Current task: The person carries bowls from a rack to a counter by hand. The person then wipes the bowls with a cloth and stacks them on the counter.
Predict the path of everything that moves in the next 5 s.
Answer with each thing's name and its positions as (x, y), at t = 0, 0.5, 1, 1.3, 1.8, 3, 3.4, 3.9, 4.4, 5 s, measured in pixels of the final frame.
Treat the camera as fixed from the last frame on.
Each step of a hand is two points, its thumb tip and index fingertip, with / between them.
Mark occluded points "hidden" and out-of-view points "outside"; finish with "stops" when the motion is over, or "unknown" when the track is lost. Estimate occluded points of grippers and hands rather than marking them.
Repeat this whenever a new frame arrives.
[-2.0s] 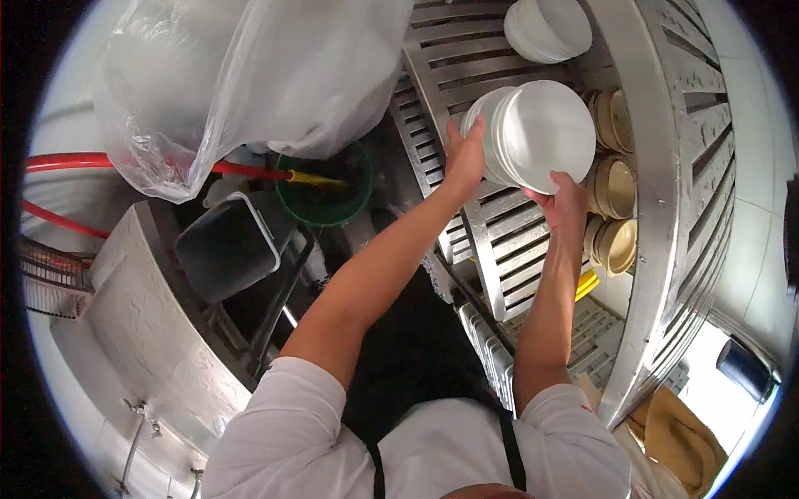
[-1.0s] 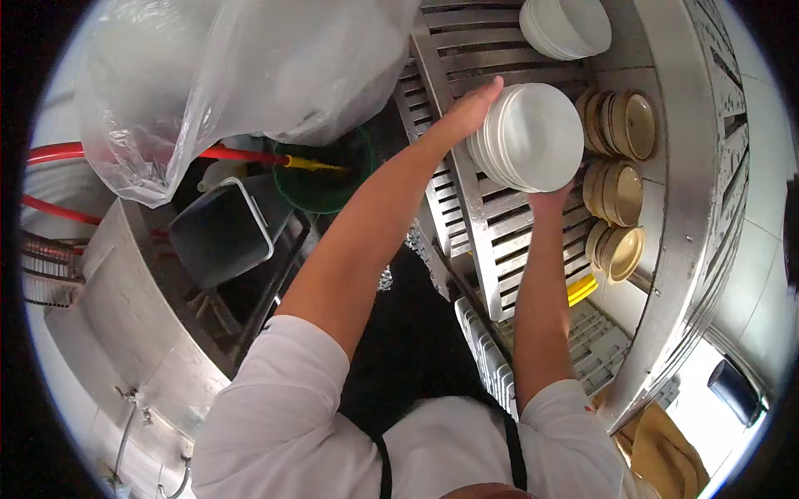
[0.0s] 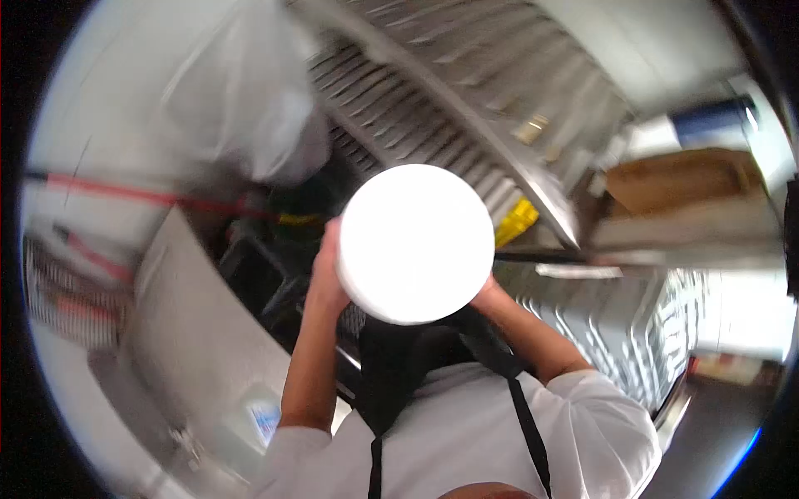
stack of white bowls: (416, 246) (568, 359) (636, 403) (618, 437) (584, 482) (624, 479) stops
white bowl: (416, 243) (578, 361) (639, 404) (619, 437) (584, 484) (624, 480) (624, 479) (632, 480) stops
left hand: (335, 224)/(364, 214) (521, 312)/(559, 295) (661, 355)/(647, 354) (656, 401)/(635, 412) (618, 465)/(602, 473) (639, 470)/(631, 473) (636, 468)/(631, 472) (647, 466)/(643, 465) (616, 408)/(609, 406) (586, 442)/(577, 442)
right hand: (464, 221)/(433, 211) (620, 347)/(603, 340) (653, 418)/(652, 399) (614, 460)/(619, 442) outside/(566, 490) (616, 490)/(618, 483) (617, 489)/(619, 483) (621, 498)/(618, 498) (659, 463)/(660, 461) (673, 439)/(672, 427)

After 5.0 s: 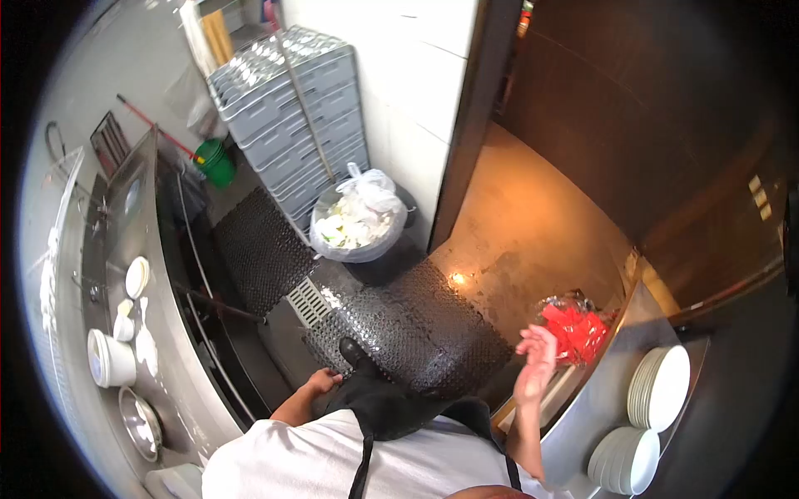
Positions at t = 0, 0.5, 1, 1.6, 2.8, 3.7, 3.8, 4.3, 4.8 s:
tan cloth: (217, 36) (217, 36) (217, 36) (217, 36) (218, 19) (475, 368) (498, 364) (566, 294) (563, 379)
left hand: (343, 374)/(335, 375) (301, 321)/(298, 320) (261, 270)/(259, 271) (199, 86)/(200, 84) outside (459, 365)/(481, 374) (490, 352)/(504, 360) (562, 310)/(572, 319) (600, 352)/(617, 360)
right hand: (544, 367)/(535, 326) (384, 311)/(402, 313) (374, 282)/(383, 289) (327, 238)/(329, 247) (303, 317)/(309, 327) (479, 406)/(496, 396) (506, 388)/(518, 402) (554, 322)/(574, 332) (513, 452)/(511, 461)

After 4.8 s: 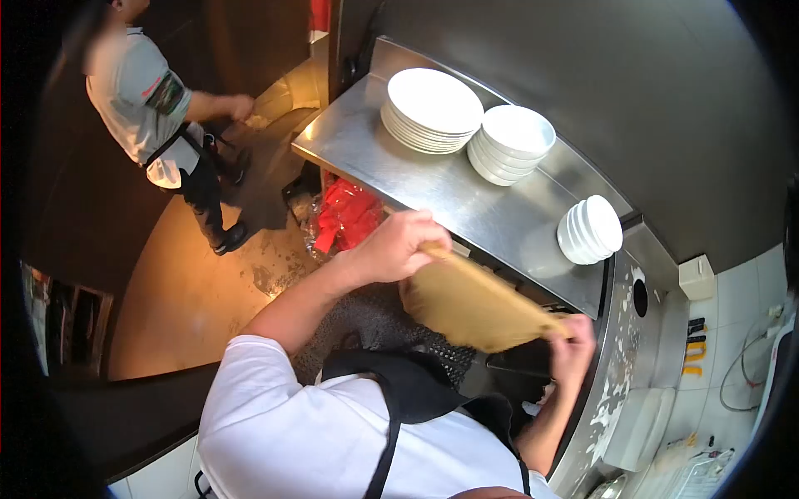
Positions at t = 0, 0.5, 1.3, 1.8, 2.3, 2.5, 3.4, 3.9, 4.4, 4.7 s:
tan cloth: (474, 306) (570, 327) (622, 328) (624, 320) (628, 316) (629, 321) (610, 259) (628, 239) (518, 217) (523, 220)
white bowl: (602, 223) (602, 223) (602, 225) (608, 225) (611, 229) (607, 218) (619, 192) (531, 227) (527, 244) (520, 223)
left hand: (439, 260)/(451, 235) (605, 307)/(600, 310) (587, 247)/(586, 240) (605, 241)/(592, 239) (622, 219)/(611, 221) (617, 187)/(613, 199) (620, 232)/(615, 226) (522, 259)/(517, 252) (501, 237)/(508, 231) (505, 243)/(503, 233)
right hand: (549, 331)/(555, 328) (581, 327)/(566, 313) (638, 336)/(634, 318) (647, 329)/(642, 314) (649, 310)/(648, 299) (651, 314)/(649, 304) (621, 233)/(614, 223) (639, 218)/(636, 215) (521, 236)/(514, 227) (525, 237)/(525, 230)

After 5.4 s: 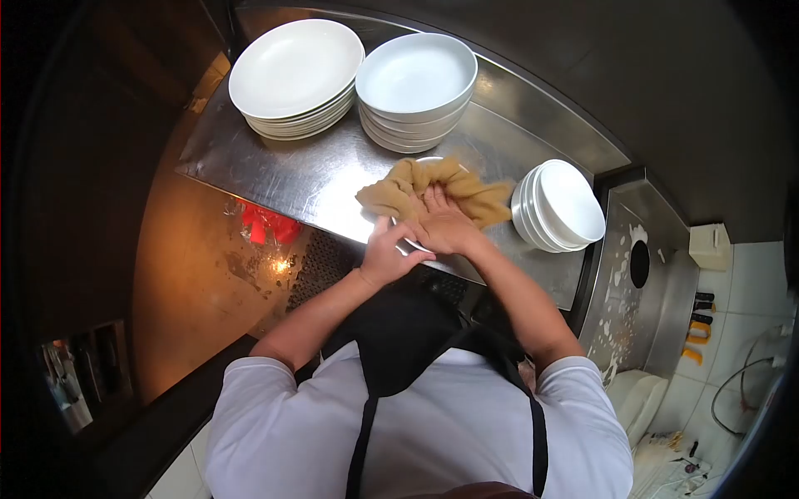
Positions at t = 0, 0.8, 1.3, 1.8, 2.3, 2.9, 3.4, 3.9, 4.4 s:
tan cloth: (434, 192) (617, 228) (489, 260) (474, 292) (550, 326) (569, 325) (638, 279) (524, 317) (561, 266)
white bowl: (427, 212) (445, 198) (490, 222) (490, 207) (493, 140) stops
white bowl: (571, 201) (571, 201) (571, 201) (571, 201) (571, 201) (588, 218) (620, 235) (520, 232) (441, 223)
left hand: (430, 260)/(412, 236) (404, 229)/(408, 220) (470, 279)/(476, 264) (504, 257)/(480, 251) (502, 184)/(499, 174) (587, 227)/(574, 220) (623, 268)/(621, 258) (505, 306)/(505, 294) (410, 268)/(410, 265)
right hand: (406, 223)/(414, 192) (665, 271)/(652, 225) (472, 272)/(480, 252) (509, 261)/(490, 249) (585, 329)/(576, 306) (599, 334)/(593, 309) (613, 264)/(653, 249) (532, 284)/(519, 265) (588, 238)/(583, 219)

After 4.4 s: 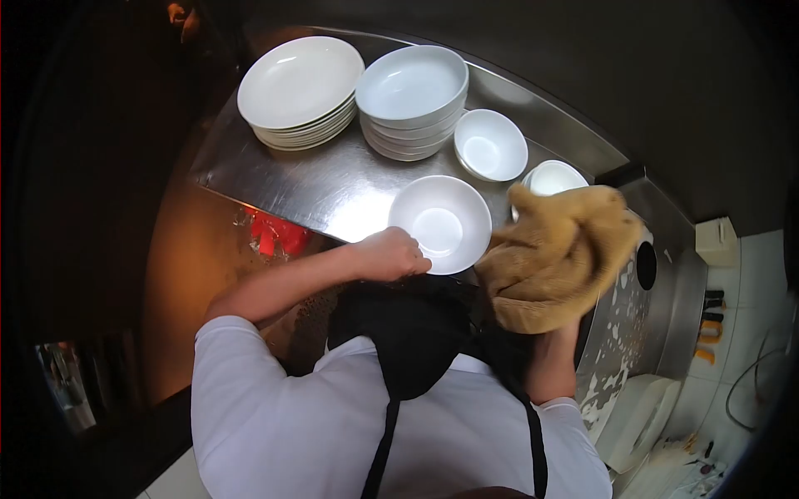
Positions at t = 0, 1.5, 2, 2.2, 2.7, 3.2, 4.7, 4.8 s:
tan cloth: (556, 257) (435, 210) (533, 220) (610, 259) (495, 263) (505, 287) (592, 335) (594, 338)
white bowl: (439, 225) (418, 228) (442, 222) (442, 222) (478, 194) (518, 162) (497, 138) (497, 138)
white bowl: (558, 178) (558, 178) (558, 178) (558, 178) (558, 178) (558, 178) (590, 196) (590, 199)
left hand: (410, 269)/(410, 266) (430, 263)/(394, 219) (405, 250)/(407, 216) (415, 262)/(417, 253) (465, 287)/(464, 272) (519, 225)/(514, 214) (580, 240)/(575, 225) (581, 241)/(576, 224)
right hand: (580, 226)/(575, 210) (403, 247)/(412, 219) (614, 213)/(579, 177) (668, 300)/(664, 248) (466, 274)/(489, 242) (547, 250)/(519, 233) (630, 341)/(626, 313) (631, 344)/(627, 316)

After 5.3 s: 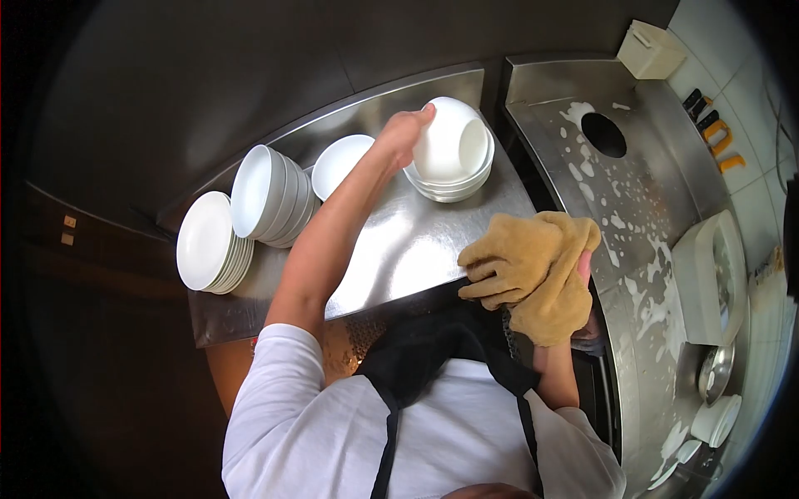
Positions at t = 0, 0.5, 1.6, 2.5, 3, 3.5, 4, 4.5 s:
tan cloth: (534, 271) (533, 201) (332, 281) (344, 258) (362, 267) (349, 247) (364, 235) (488, 237)
white bowl: (449, 141) (460, 133) (363, 242) (357, 277) (355, 250) (352, 270) (345, 269) (364, 262)
left hand: (434, 104)/(442, 119) (443, 121)/(455, 126) (395, 313)/(379, 302) (341, 305)/(343, 288) (355, 299)/(350, 287) (366, 299)/(335, 275) (357, 301)/(308, 261) (366, 307)/(355, 303)
right hand: (594, 254)/(562, 223) (481, 226)/(484, 201) (402, 242)/(379, 230) (362, 284)/(343, 266) (373, 278)/(382, 266) (342, 289)/(341, 268) (400, 197)/(378, 196) (478, 274)/(478, 251)

